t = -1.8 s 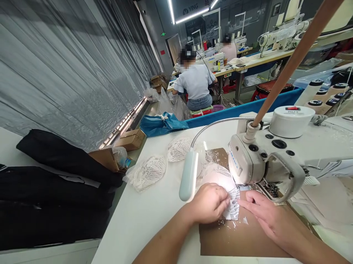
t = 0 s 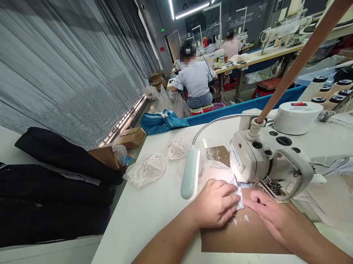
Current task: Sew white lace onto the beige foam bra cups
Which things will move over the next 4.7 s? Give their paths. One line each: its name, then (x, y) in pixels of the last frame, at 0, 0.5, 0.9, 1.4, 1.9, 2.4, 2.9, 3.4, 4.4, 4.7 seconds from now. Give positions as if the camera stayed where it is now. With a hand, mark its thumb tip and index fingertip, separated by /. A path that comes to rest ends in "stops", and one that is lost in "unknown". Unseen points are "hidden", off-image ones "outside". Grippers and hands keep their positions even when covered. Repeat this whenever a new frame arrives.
beige foam bra cup with white lace: (234, 197) (234, 195) (234, 194) (236, 199) (230, 198) (228, 200) (240, 210) (242, 209) (234, 197) (226, 187)
left hand: (238, 210)/(242, 199) (238, 213)/(243, 206) (239, 213)/(243, 206) (240, 208)/(242, 193) (234, 196)/(240, 189) (232, 194)/(233, 184) (240, 212)/(235, 202) (248, 221)/(246, 196) (238, 206)/(241, 194) (232, 203)/(238, 194)
right hand: (263, 209)/(242, 203) (266, 214)/(243, 207) (266, 215)/(242, 207) (265, 216)/(243, 210) (263, 203)/(240, 190) (267, 203)/(244, 191) (260, 207)/(245, 201) (257, 217)/(256, 225) (258, 210)/(245, 205) (256, 210)/(243, 201)

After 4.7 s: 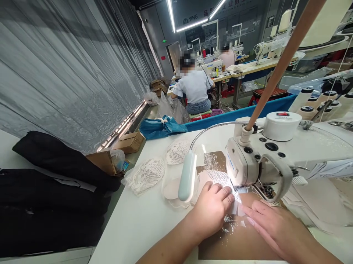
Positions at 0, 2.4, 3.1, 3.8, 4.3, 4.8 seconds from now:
beige foam bra cup with white lace: (223, 192) outside (235, 261) outside (245, 261) outside
dark metal thread snips: hidden (278, 235) (247, 228) (244, 228) (251, 223) (266, 232)
left hand: (229, 209)/(235, 199) (236, 240)/(236, 229) (236, 236)/(237, 228) (240, 242)/(230, 244) (224, 250)/(227, 219) (231, 258)/(229, 243)
right hand: (252, 215)/(240, 207) (276, 246)/(256, 221) (241, 232)/(228, 221) (236, 231)/(231, 232) (241, 227)/(249, 238) (261, 248)/(261, 249)

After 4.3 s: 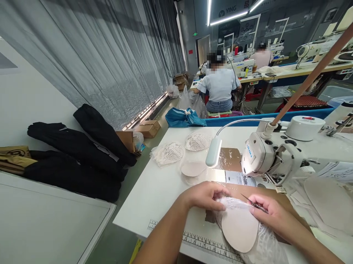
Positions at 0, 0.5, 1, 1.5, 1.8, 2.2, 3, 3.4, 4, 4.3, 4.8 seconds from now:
beige foam bra cup with white lace: (244, 227) (249, 231) (245, 227) (243, 234) (243, 232) (236, 228) (264, 238) stops
beige foam bra cup with white lace: (194, 170) (194, 170) (194, 170) (194, 170) (194, 170) (212, 181) (217, 215) (218, 215) (221, 214) (221, 215) (220, 212)
dark metal thread snips: (255, 205) (267, 209) (260, 199) (247, 211) (249, 209) (244, 219) (243, 199) (248, 198) (244, 202) (243, 197) (241, 197)
left hand: (229, 214)/(234, 197) (235, 215)/(232, 212) (240, 207)/(233, 212) (245, 218)/(236, 221) (244, 213)/(233, 218) (216, 181)/(212, 179) (222, 195)/(224, 188) (237, 206)/(236, 204) (237, 206)/(236, 205) (238, 206)/(236, 205) (218, 204)/(218, 197)
right hand: (245, 205)/(250, 215) (261, 216)/(260, 221) (255, 197)/(251, 202) (245, 213)/(240, 216) (243, 207)/(239, 212) (245, 220)/(233, 212) (231, 198)/(233, 205) (240, 196)/(234, 197) (238, 201)/(232, 204) (237, 196)/(233, 199) (235, 198)/(237, 210)

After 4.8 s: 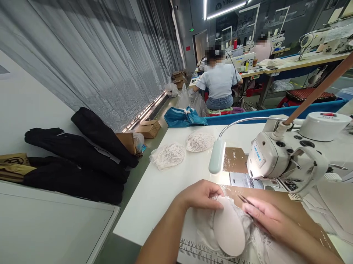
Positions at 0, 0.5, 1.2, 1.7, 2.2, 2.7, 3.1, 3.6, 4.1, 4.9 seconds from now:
beige foam bra cup with white lace: (227, 227) (233, 221) (233, 230) (233, 229) (234, 230) (235, 232) (236, 232) (231, 234) (232, 233) (232, 238)
dark metal thread snips: (248, 203) (259, 201) (252, 206) (254, 203) (246, 206) (243, 203) (251, 208) (249, 210) stops
left hand: (224, 212)/(224, 203) (230, 205)/(228, 202) (239, 217)/(236, 201) (242, 214)/(236, 210) (244, 213)/(238, 216) (247, 217)/(234, 217) (239, 212)/(235, 212) (238, 219)/(234, 217) (242, 217)/(234, 218) (242, 218)/(228, 217)
right hand: (242, 205)/(245, 218) (245, 199)/(258, 214) (239, 206)/(251, 217) (245, 199)/(246, 203) (248, 207)/(241, 211) (243, 206)/(239, 206) (242, 207)/(248, 214) (248, 201)/(242, 202) (241, 211)/(236, 212) (240, 204)/(239, 212)

